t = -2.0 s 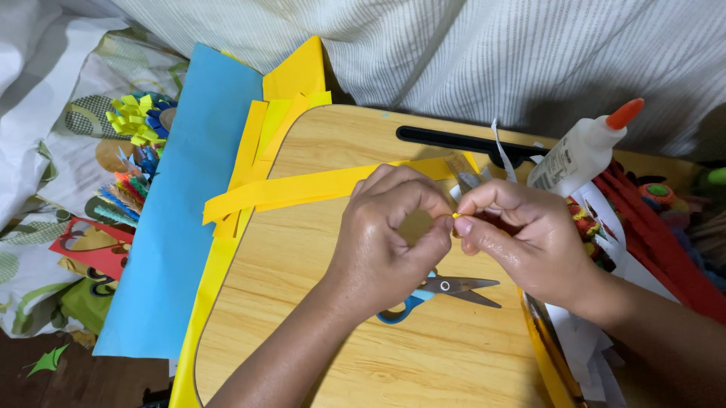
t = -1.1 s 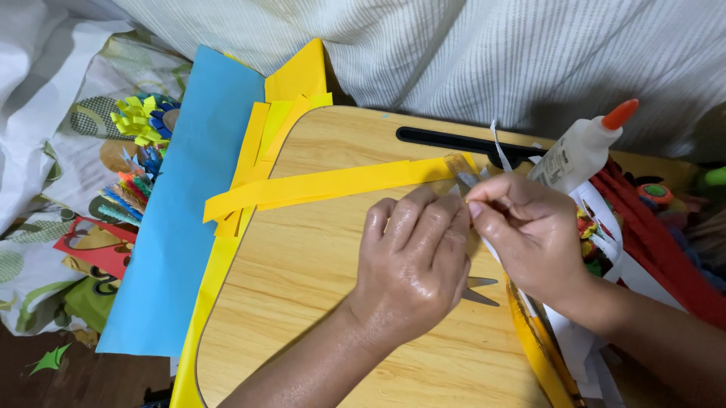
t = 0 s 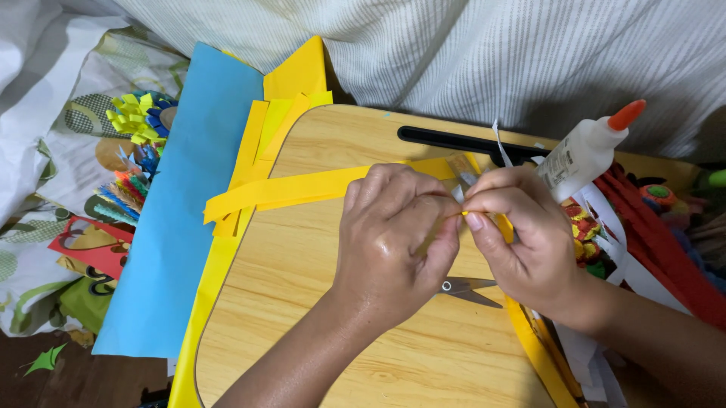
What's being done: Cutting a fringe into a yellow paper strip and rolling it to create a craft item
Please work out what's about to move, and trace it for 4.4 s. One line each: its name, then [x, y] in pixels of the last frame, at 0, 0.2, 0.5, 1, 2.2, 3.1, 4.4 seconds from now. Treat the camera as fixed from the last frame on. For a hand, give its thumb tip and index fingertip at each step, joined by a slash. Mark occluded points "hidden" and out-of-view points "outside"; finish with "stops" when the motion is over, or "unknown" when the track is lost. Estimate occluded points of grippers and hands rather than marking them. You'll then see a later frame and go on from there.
left hand: [455, 214]/[455, 218] [456, 215]/[453, 219] [456, 220]/[450, 222] [450, 223]/[448, 225] [468, 234]/[473, 213] [458, 215]/[458, 215] [466, 221]/[453, 223]
right hand: [475, 211]/[468, 207] [477, 214]/[471, 207] [470, 215]/[469, 219] [464, 218]/[463, 219] [477, 209]/[475, 219] [472, 213]/[470, 217] [468, 216]/[470, 226]

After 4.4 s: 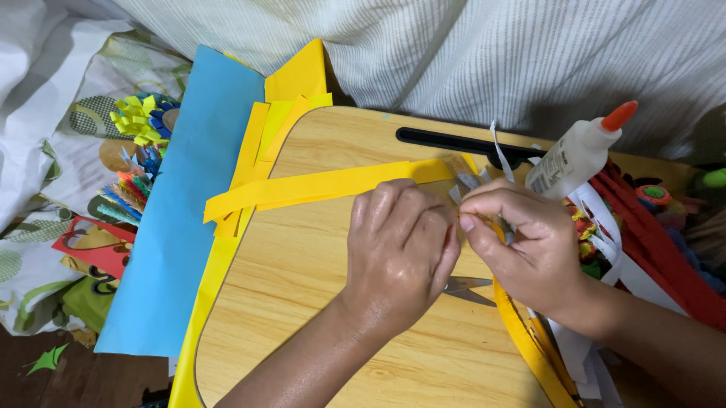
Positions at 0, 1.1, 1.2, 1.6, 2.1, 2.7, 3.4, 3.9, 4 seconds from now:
fringed yellow paper strip: [505, 304] [510, 306] [522, 308] [515, 305] [507, 302] [502, 299] [513, 307] [512, 297] [510, 297]

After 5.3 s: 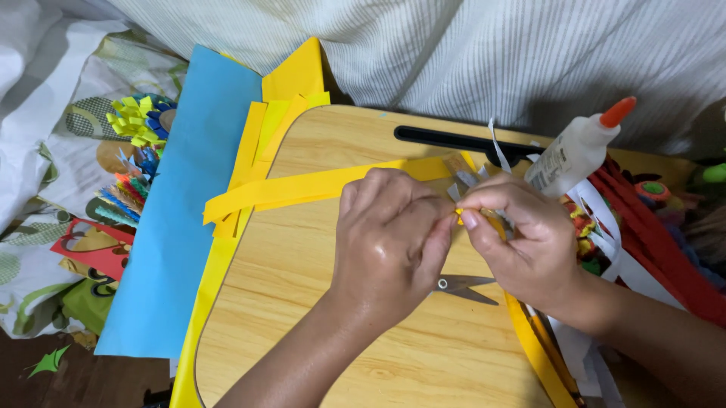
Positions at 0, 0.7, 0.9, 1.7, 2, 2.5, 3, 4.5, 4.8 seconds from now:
fringed yellow paper strip: [514, 306] [506, 304] [517, 310] [504, 305] [484, 305] [487, 304] [483, 302] [459, 293] [429, 292]
left hand: [449, 212]/[449, 217] [456, 216]/[441, 223] [456, 222]/[449, 222] [456, 219]/[437, 224] [444, 212]/[445, 214] [452, 229]/[452, 219] [456, 217]/[447, 216] [450, 205]/[448, 200] [450, 207]/[448, 207]

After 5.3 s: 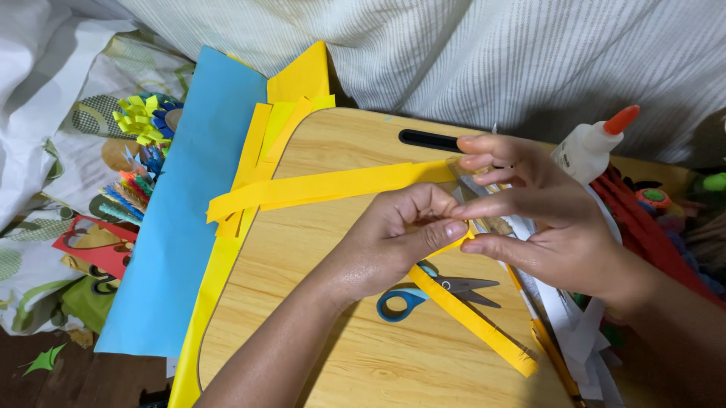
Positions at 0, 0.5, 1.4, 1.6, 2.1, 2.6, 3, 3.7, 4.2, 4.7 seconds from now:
fringed yellow paper strip: [431, 286] [416, 287] [413, 298] [412, 299] [407, 294] [414, 306] [404, 303] [396, 299] [428, 229] [441, 228]
left hand: [464, 229]/[461, 229] [456, 226]/[451, 192] [458, 222]/[441, 190] [459, 226]/[442, 192] [453, 221]/[440, 176] [458, 227]/[440, 179] [458, 226]/[442, 179] [452, 219]/[439, 170] [464, 229]/[440, 173] [466, 233]/[471, 183]
right hand: [465, 250]/[461, 221] [461, 239]/[463, 215] [458, 238]/[457, 210] [461, 239]/[454, 212] [461, 233]/[458, 210] [461, 230]/[456, 209] [461, 238]/[454, 211] [456, 237]/[458, 213] [463, 226]/[457, 214] [485, 227]/[483, 239]

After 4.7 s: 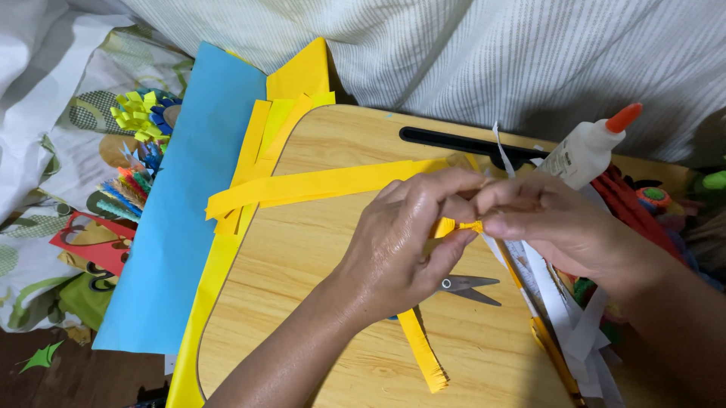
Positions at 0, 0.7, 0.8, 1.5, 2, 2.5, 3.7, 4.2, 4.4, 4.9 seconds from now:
fringed yellow paper strip: [446, 227] [451, 197] [456, 202] [444, 212] [418, 224] [450, 234] [421, 224] [427, 221] [427, 221] [418, 219]
left hand: [471, 231]/[477, 181] [412, 172]/[415, 188] [411, 168]/[413, 198] [429, 238]/[421, 189] [453, 222]/[452, 222] [440, 234]/[428, 234] [462, 231]/[465, 235] [468, 224]/[463, 226] [468, 222]/[463, 225] [454, 220]/[450, 222]
right hand: [490, 226]/[487, 237] [469, 213]/[477, 196] [472, 215]/[476, 196] [462, 217]/[460, 204] [461, 220]/[452, 208] [458, 229]/[455, 215] [464, 243]/[465, 215] [463, 227]/[471, 203] [463, 229]/[472, 202] [462, 222]/[467, 205]

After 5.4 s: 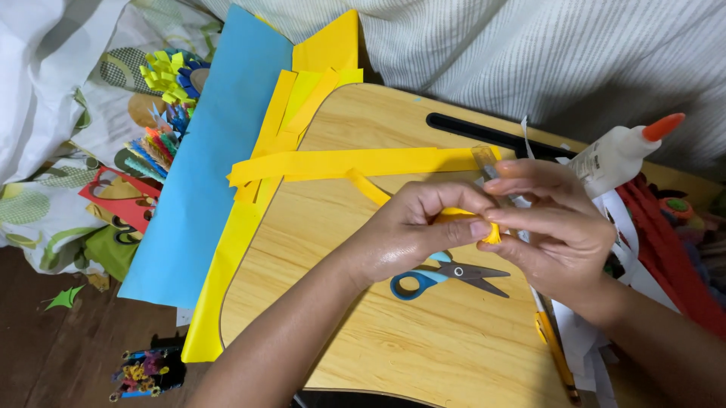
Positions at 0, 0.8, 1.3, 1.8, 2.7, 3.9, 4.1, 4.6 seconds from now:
fringed yellow paper strip: [456, 213] [451, 208] [433, 201] [436, 204] [450, 210] [444, 208] [443, 208] [449, 207]
left hand: [488, 228]/[499, 227] [487, 214]/[483, 208] [465, 205]/[457, 209] [475, 212]/[468, 218] [490, 216]/[485, 219] [486, 218]/[476, 215] [482, 216]/[475, 220] [484, 216]/[489, 220]
right hand: [491, 239]/[494, 212] [487, 215]/[491, 199] [472, 221]/[484, 198] [481, 229]/[490, 203] [488, 226]/[501, 200] [484, 229]/[494, 198] [479, 226]/[486, 201] [482, 235]/[497, 195]

